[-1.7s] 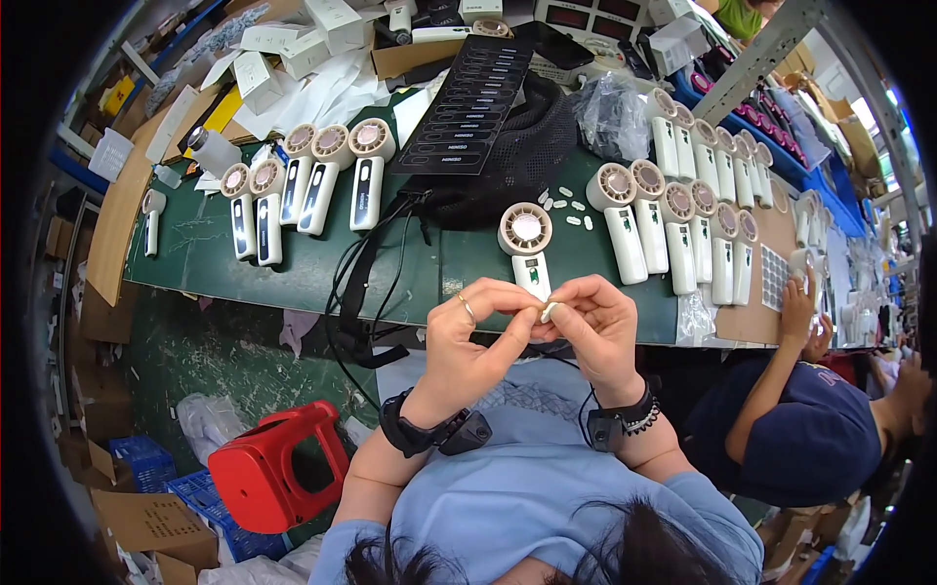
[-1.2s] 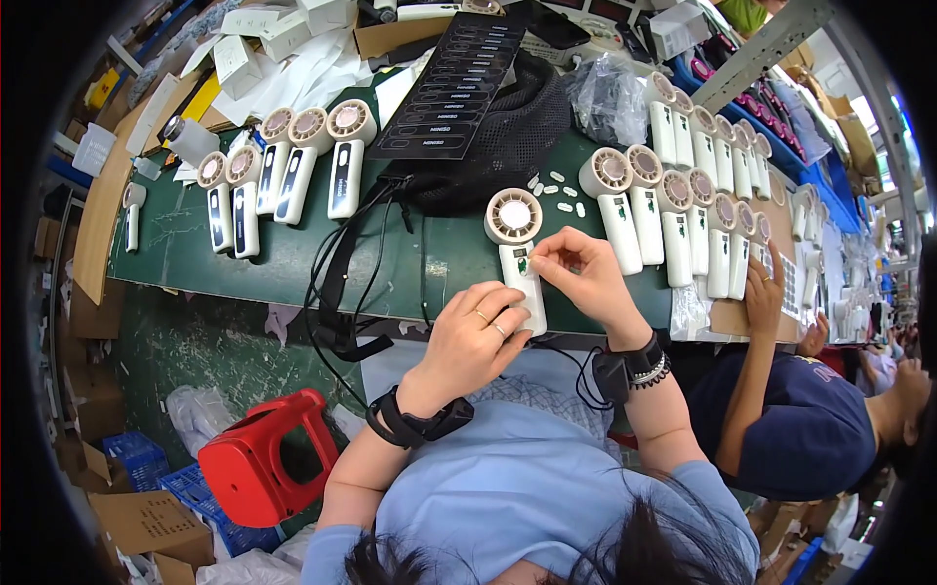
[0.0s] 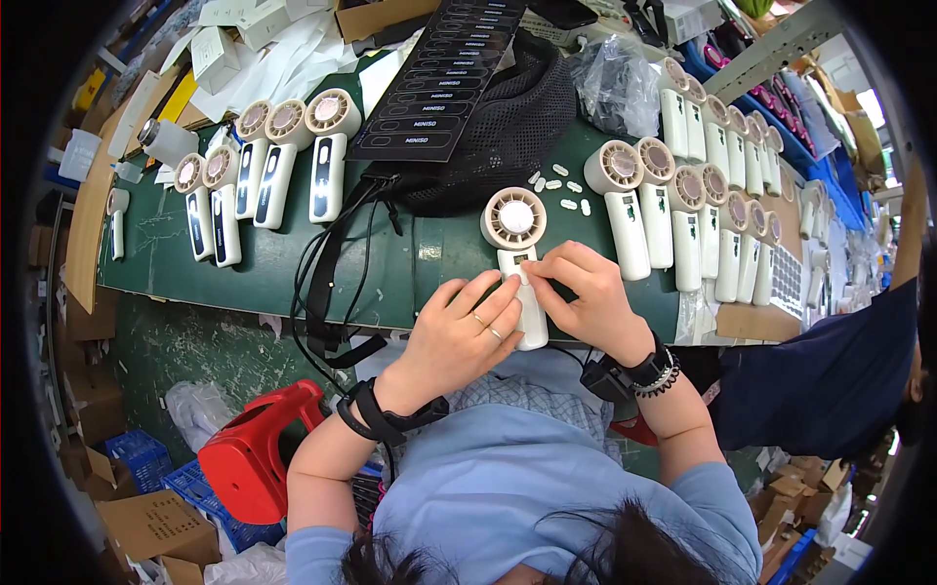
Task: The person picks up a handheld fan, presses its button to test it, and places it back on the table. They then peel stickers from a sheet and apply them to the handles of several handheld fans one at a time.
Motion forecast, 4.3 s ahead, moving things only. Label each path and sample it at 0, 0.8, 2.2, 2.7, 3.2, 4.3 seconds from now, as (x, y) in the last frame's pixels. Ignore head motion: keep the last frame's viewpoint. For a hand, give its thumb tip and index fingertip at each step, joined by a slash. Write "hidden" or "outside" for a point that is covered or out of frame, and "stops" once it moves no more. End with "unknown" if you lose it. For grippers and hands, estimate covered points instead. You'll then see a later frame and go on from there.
white handheld fan: (622, 206) (622, 206) (622, 206) (619, 204) (608, 245) (607, 240)
small white button cap: (586, 208) (586, 206) (660, 268) (670, 260) (622, 253) (602, 258)
left hand: (511, 327)/(512, 303) (502, 333)/(501, 315) (599, 317)/(621, 281) (617, 293)/(628, 266) (581, 344)/(598, 311) (581, 351)/(600, 316)
right hand: (538, 277)/(531, 268) (585, 220)/(587, 205) (655, 273)/(661, 239) (667, 267)/(667, 246) (632, 255)/(623, 240) (606, 259)/(607, 253)

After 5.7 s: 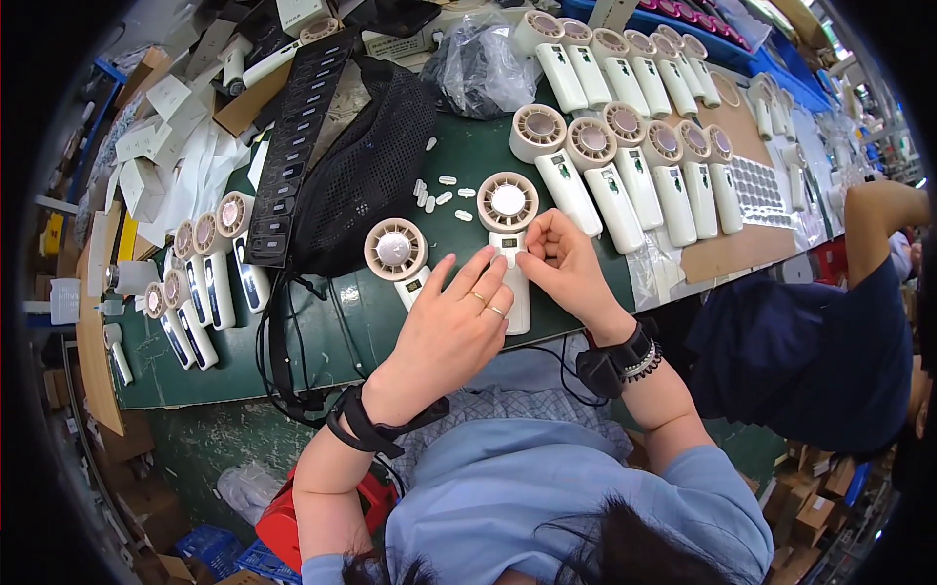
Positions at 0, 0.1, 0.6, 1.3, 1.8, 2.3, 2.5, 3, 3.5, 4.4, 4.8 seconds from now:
white handheld fan: (507, 247) (506, 247) (504, 230) (496, 230) stops
white handheld fan: (556, 170) (556, 170) (556, 170) (556, 170) (556, 170) (556, 170) (556, 170) (556, 170) (553, 160) (551, 230) (550, 229)
small white button cap: hidden hidden hidden hidden hidden hidden (509, 162) (592, 198) (605, 207) (556, 237) (555, 239)
left hand: (497, 320)/(498, 293) (497, 320)/(499, 293) (509, 318)/(507, 287) (511, 356)/(508, 322) (505, 366)/(509, 331) (515, 359)/(518, 326) (527, 341)/(535, 310) (523, 309)/(536, 279) (571, 256)/(588, 221) (545, 334)/(571, 294) (545, 336)/(571, 293)
right hand: (517, 258)/(528, 246) (516, 258)/(529, 246) (514, 255)/(525, 245) (463, 218)/(458, 211) (452, 223)/(450, 216) (446, 210)/(434, 202) (521, 174)/(513, 157) (605, 191)/(605, 176) (615, 204)/(616, 189) (562, 235)/(562, 228) (566, 238)/(562, 232)

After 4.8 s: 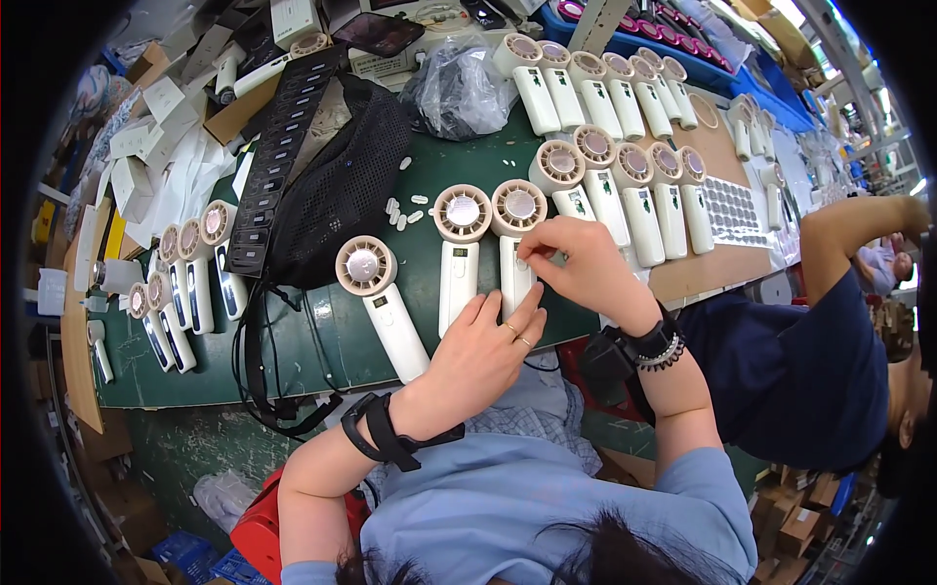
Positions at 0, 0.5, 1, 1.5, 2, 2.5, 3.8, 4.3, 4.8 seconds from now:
white handheld fan: (565, 183) (565, 183) (565, 183) (565, 183) (565, 183) (563, 237) (567, 251) stops
small white button cap: hidden hidden hidden hidden hidden hidden hidden (447, 222) (472, 315)
left hand: (510, 353)/(536, 312) (505, 339)/(518, 285) (504, 333)/(514, 286) (507, 328)/(516, 283) (503, 343)/(514, 302) (508, 332)/(523, 309) (420, 209)/(424, 204) (446, 228)/(436, 204) (455, 308)/(472, 251)
right hand: (533, 257)/(528, 252) (544, 270)/(531, 254) (542, 272)/(543, 252) (526, 263)/(535, 241) (590, 232)/(607, 203) (552, 277)/(579, 218) (554, 278)/(549, 258) (560, 282)/(552, 262) (488, 325)/(466, 295)

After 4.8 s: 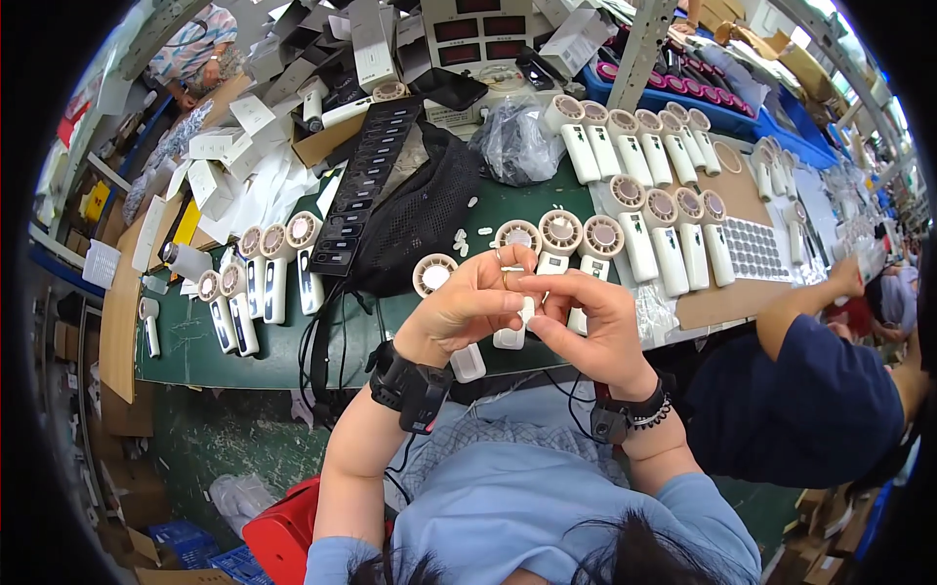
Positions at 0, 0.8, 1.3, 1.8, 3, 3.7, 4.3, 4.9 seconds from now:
small white button cap: (527, 310) (597, 276) (595, 276) (595, 279) (594, 280) hidden hidden hidden
left hand: (514, 302)/(529, 264) (580, 341)/(591, 315) (580, 345)/(592, 311) unknown
right hand: (538, 318)/(524, 293) (603, 274)/(602, 270) (598, 274)/(600, 273) (603, 285)/(598, 270) (601, 287)/(597, 270) (554, 249)/(548, 240) (465, 258)/(466, 258) (459, 253)/(457, 250)

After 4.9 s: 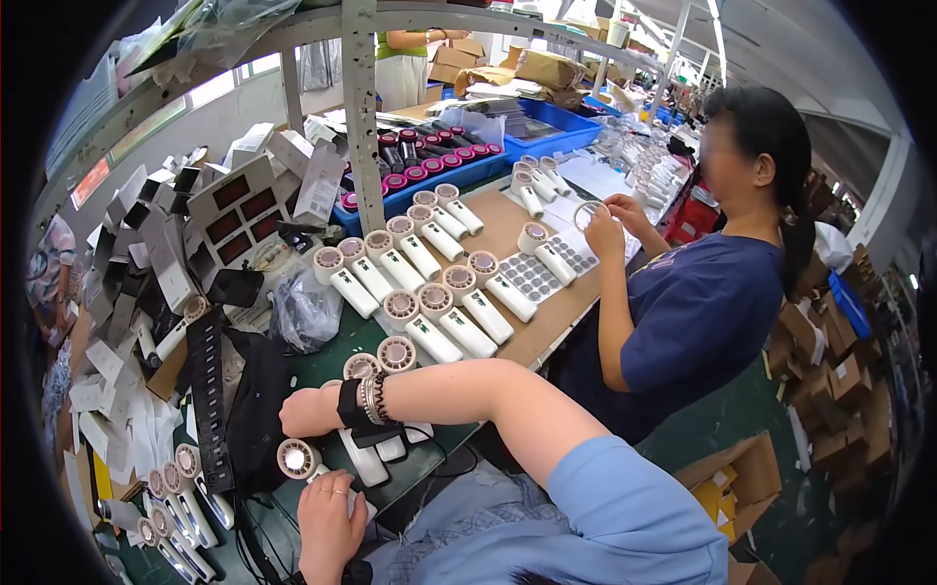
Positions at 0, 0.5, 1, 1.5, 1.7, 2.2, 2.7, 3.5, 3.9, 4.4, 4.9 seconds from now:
small white button cap: hidden (295, 465) (371, 445) (375, 447) (379, 448) (398, 442) (453, 338) (422, 331) (420, 335) stops
left hand: (361, 500)/(349, 481) (331, 483)/(323, 475) (370, 456)/(394, 454) (365, 456)/(395, 467) (366, 453)/(393, 472) (395, 448)/(402, 467) (461, 412)/(454, 390) (449, 406)/(439, 362) (454, 418)/(444, 373) (454, 421)/(444, 375) unknown
right hand: (310, 428)/(307, 426) (313, 462)/(321, 456) (368, 432)/(380, 432) (377, 436)/(389, 438) (384, 437)/(393, 439) (409, 445)/(392, 430) (454, 343)/(448, 336) (430, 332)/(424, 327) (424, 336)/(421, 332) (422, 338)/(419, 333) (429, 344)/(416, 334)

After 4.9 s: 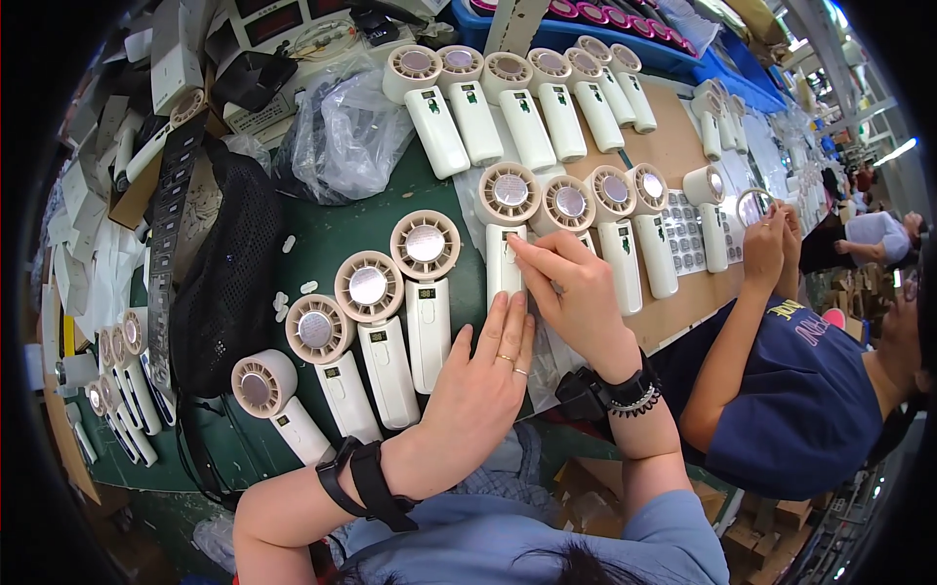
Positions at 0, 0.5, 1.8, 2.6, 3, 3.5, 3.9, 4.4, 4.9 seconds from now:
white handheld fan: (505, 237) (505, 234) (509, 240) (504, 256) stops
white handheld fan: (568, 208) (568, 208) (568, 208) (568, 208) (568, 208) (568, 208) (568, 208) (567, 263) (537, 309)
white handheld fan: (616, 234) (616, 234) (616, 234) (616, 234) (616, 234) (616, 234) (616, 234) (610, 238) (585, 293)
bunch of small white button caps: (281, 306) (281, 306) (281, 306) hidden hidden (278, 263) (348, 425) (412, 453) (460, 405)
right hand: (525, 264)/(514, 240) (521, 258)/(513, 237) (527, 272)/(520, 242) (540, 299)/(528, 273) (543, 302)/(532, 280) (560, 298)/(564, 268) (560, 286)/(602, 248) (556, 306)/(591, 276) (536, 362)/(567, 328)

